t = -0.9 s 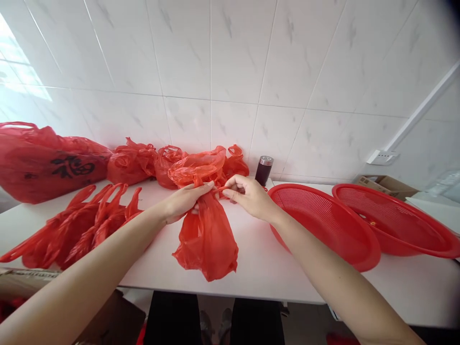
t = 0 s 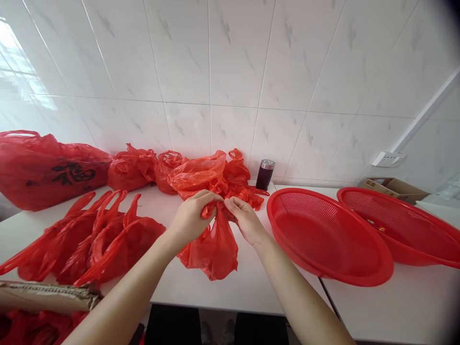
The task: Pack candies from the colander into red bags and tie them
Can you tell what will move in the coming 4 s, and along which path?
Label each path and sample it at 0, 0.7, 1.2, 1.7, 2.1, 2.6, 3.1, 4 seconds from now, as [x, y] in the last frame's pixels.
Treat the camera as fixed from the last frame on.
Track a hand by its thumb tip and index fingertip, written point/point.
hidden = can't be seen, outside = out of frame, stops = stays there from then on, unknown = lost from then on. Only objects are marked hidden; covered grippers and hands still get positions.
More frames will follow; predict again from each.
small filled red plastic bag: [212, 247] [209, 239] [213, 237] [218, 231] [213, 235] [216, 231] [219, 230] [217, 224]
left hand: [212, 208]/[224, 202] [180, 238]/[187, 237] [203, 219]/[200, 235] [207, 213]/[201, 227] [205, 212]/[195, 226] [207, 212]/[197, 225] [205, 217]/[203, 225] [194, 216]/[194, 227]
right hand: [226, 200]/[231, 213] [241, 206]/[241, 215] [226, 213]/[226, 216] [232, 208]/[232, 211] [213, 223]/[215, 212] [224, 217]/[225, 213] [226, 219]/[230, 219] [241, 200]/[237, 207]

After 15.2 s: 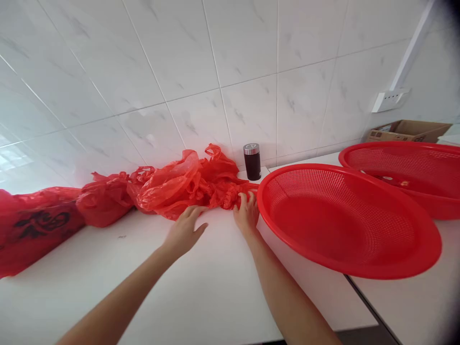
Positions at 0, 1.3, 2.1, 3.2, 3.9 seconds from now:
red plastic bag for candies: [216, 195] [189, 267] [193, 255] [218, 247] [210, 260]
left hand: [206, 223]/[207, 210] [154, 252]/[156, 255] [193, 283]/[193, 288] [190, 291]/[196, 291] [164, 278]/[167, 271]
right hand: [239, 207]/[240, 198] [214, 211]/[219, 215] [215, 213]/[218, 210] [241, 204]/[245, 202] [265, 240]/[251, 241]

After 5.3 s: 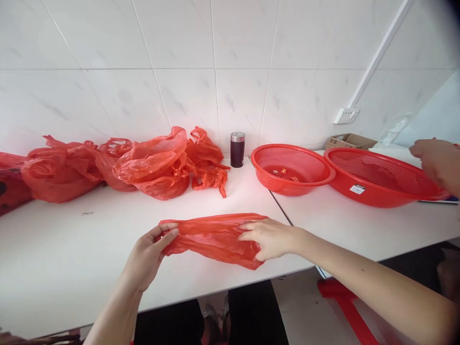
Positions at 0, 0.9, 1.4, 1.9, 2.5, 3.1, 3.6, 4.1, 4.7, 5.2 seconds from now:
red plastic bag for candies: [213, 239] [211, 252] [211, 251] [208, 262] [209, 257] [213, 251] [219, 249] [213, 249] [214, 250] [210, 248]
red plastic colander: [292, 170] [292, 170] [292, 170] [275, 172] [268, 184] stops
handful of red wrapped candies: [280, 172] [280, 172] [280, 172] [280, 172] [247, 195] [253, 183] [214, 239] [221, 242] stops
dark red and white candy packet: [295, 178] [295, 178] [295, 178] [295, 178] [295, 178] [295, 178] [295, 178] [295, 178] [259, 182] [200, 241]
left hand: [178, 229]/[179, 230] [191, 253]/[197, 243] [188, 247]/[192, 235] [175, 250]/[183, 232] [177, 245]/[184, 231] [181, 242]/[185, 231] [186, 241]/[183, 225] [180, 245]/[177, 225] [170, 248]/[157, 233] [171, 253]/[172, 243]
right hand: [259, 261]/[236, 240] [238, 253]/[235, 249] [243, 244]/[230, 232] [268, 187]/[266, 182] [246, 204]/[243, 189] [254, 192]/[251, 187] [221, 248]/[213, 243] [256, 197]/[251, 181] [258, 196]/[259, 188] [252, 213]/[251, 202]

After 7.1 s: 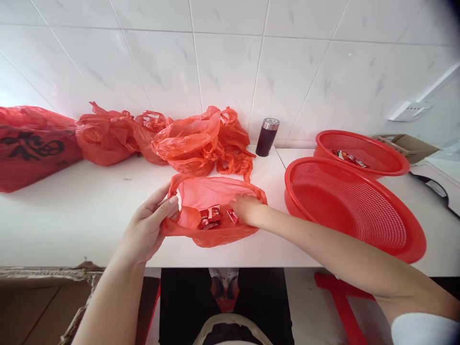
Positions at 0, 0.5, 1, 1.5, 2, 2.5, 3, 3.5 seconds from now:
red plastic bag for candies: [214, 211] [220, 202] [214, 185] [208, 205] [212, 198] [222, 211] [214, 210] [215, 217]
left hand: [179, 198]/[183, 183] [150, 152]/[151, 165] [216, 160]/[217, 136] [214, 143]/[215, 159] [211, 181]/[220, 182] [211, 183]/[222, 173] [187, 200]/[192, 210] [199, 196]/[203, 201]
right hand: [243, 217]/[236, 208] [259, 174]/[268, 172] [234, 130]/[228, 127] [219, 147]/[221, 148] [220, 153]/[210, 156] [230, 164]/[233, 178] [251, 167]/[255, 170] [214, 199]/[219, 193]

